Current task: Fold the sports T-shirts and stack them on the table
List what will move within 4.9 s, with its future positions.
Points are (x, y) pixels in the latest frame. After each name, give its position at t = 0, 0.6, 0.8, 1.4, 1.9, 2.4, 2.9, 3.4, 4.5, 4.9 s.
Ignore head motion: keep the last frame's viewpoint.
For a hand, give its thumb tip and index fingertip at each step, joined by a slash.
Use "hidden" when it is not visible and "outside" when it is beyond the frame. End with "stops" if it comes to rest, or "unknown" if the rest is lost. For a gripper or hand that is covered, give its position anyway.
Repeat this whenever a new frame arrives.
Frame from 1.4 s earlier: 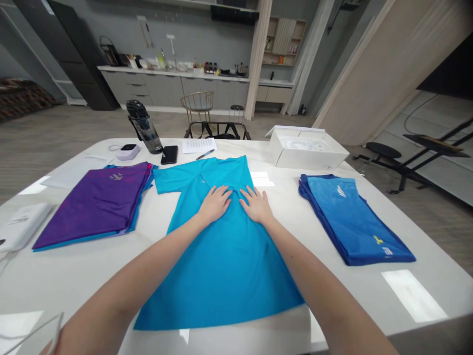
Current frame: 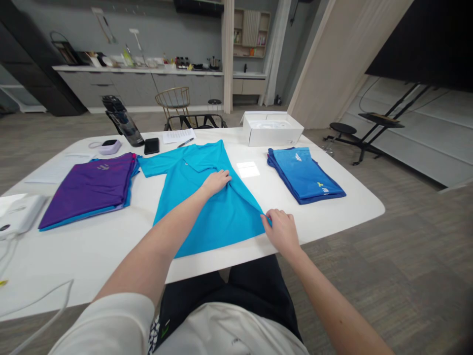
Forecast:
turquoise T-shirt with white print: (205, 202) (200, 205) (196, 196) (195, 204) (191, 197) (199, 200) (205, 199) (202, 197) (197, 189) (202, 186)
left hand: (227, 182)/(229, 182) (214, 183)/(218, 183) (218, 193)/(225, 191) (216, 191)/(221, 193) (215, 205)/(219, 197) (202, 169)/(204, 165) (195, 154)/(192, 152) (188, 148)/(187, 148) (148, 147)/(147, 149) (197, 140)/(193, 137)
right hand: (263, 216)/(266, 221) (224, 240)/(231, 236) (227, 245)/(227, 241) (227, 238)/(229, 240) (217, 243)/(221, 242) (225, 186)/(226, 187) (221, 145)/(222, 140) (220, 141)/(220, 142) (184, 145)/(182, 145) (202, 141)/(201, 142)

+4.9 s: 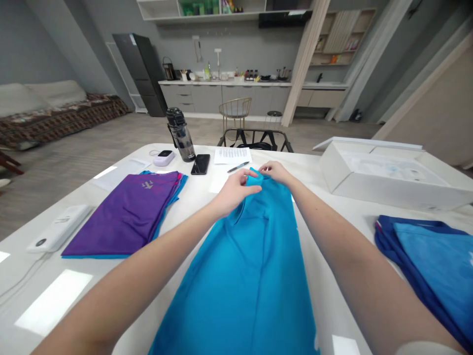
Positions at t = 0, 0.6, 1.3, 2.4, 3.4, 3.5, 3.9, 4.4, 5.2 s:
turquoise T-shirt with white print: (248, 256) (259, 256) (252, 259) (255, 279) (255, 318) (257, 324) (257, 323) (260, 330) (263, 335)
left hand: (262, 190)/(256, 180) (293, 205)/(292, 196) (256, 175)/(254, 173) (254, 216)/(257, 209) (214, 343)/(211, 320) outside/(202, 349) outside outside outside
right hand: (260, 173)/(258, 172) (279, 177)/(275, 174) (297, 214)/(303, 219) (281, 208)/(282, 204) (246, 278)/(240, 272) (252, 278)/(246, 271) (256, 315)/(248, 302) outside outside

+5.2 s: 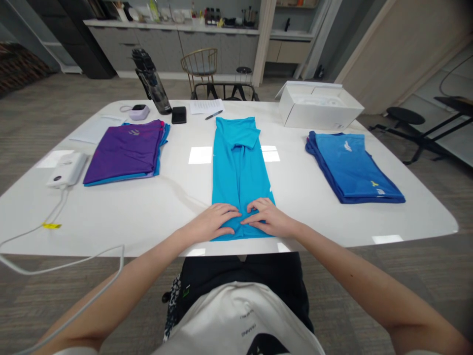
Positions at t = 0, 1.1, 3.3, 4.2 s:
turquoise T-shirt with white print: (239, 177) (242, 177) (237, 145) (238, 146)
left hand: (236, 234)/(243, 219) (222, 221)/(228, 228) (219, 119)/(214, 108) (233, 138)/(235, 137)
right hand: (251, 224)/(242, 225) (275, 221)/(270, 225) (253, 122)/(257, 113) (242, 140)/(245, 135)

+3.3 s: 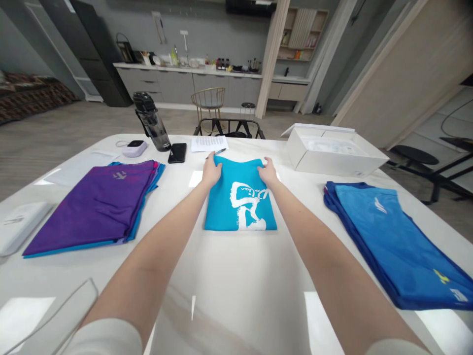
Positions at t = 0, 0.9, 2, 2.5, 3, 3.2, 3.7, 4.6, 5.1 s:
turquoise T-shirt with white print: (239, 194) (240, 197) (238, 206) (239, 208) (241, 245) (240, 249) (240, 245) (276, 246) outside
left hand: (220, 165)/(215, 152) (236, 188)/(238, 185) (209, 236)/(206, 216) (207, 240)/(209, 227) (192, 310)/(194, 302) (202, 298)/(202, 293) (218, 216)/(208, 206) (264, 193)/(264, 187) outside
right hand: (259, 168)/(264, 158) (246, 191)/(249, 182) (270, 232)/(272, 220) (272, 236)/(275, 241) (288, 302)/(299, 309) (282, 286)/(294, 294) (264, 217)/(272, 214) (327, 215)/(316, 208) outside

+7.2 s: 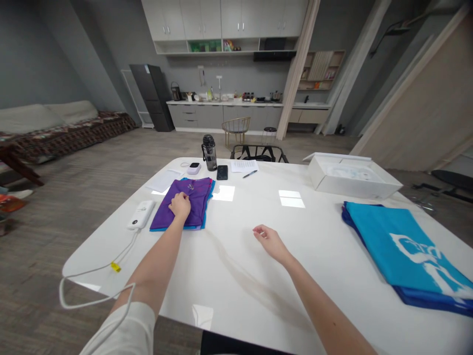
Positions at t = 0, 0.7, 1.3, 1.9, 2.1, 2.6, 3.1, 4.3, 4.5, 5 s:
purple T-shirt with pink-striped sleeve: (183, 203) (254, 220) (270, 240) (273, 242) (272, 243) (272, 244) (274, 250) (271, 252) (268, 240) (258, 246)
left hand: (187, 196)/(188, 198) (284, 249)/(283, 249) (278, 221)/(268, 210) (277, 217)/(276, 212) (277, 217)/(274, 210) (279, 224)/(274, 214) (282, 231)/(280, 223) (283, 215)/(282, 215) (252, 197)/(259, 198) (261, 216)/(260, 206)
right hand: (255, 233)/(253, 233) (290, 246)/(286, 244) (283, 260)/(282, 255) (283, 238)/(282, 236) (279, 236)/(280, 233) (281, 247)/(283, 244) (289, 254)/(292, 255) (297, 217)/(298, 216) (287, 217)/(287, 214) (261, 253)/(254, 242)

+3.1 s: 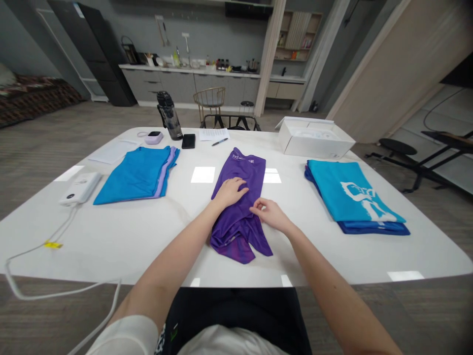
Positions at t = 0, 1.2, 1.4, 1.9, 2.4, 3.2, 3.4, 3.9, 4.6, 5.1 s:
purple T-shirt with pink-striped sleeve: (239, 207) (237, 210) (233, 199) (223, 205) (226, 212) (223, 208) (220, 209) (217, 203) (219, 202) (234, 195)
left hand: (246, 188)/(246, 182) (247, 171)/(247, 172) (215, 156)/(224, 158) (227, 178)/(227, 169) (234, 177)/(234, 172) (233, 172)/(234, 170) (215, 156)/(217, 156) (179, 155)/(180, 147) (205, 171)/(204, 166) (213, 175)/(202, 168)
right hand: (251, 207)/(255, 208) (263, 177)/(264, 176) (254, 177)/(254, 174) (224, 209)/(219, 202) (248, 180)/(254, 187) (244, 166)/(244, 171) (239, 174)/(238, 174) (221, 170)/(220, 171) (254, 160)/(253, 164) (294, 171)/(295, 169)

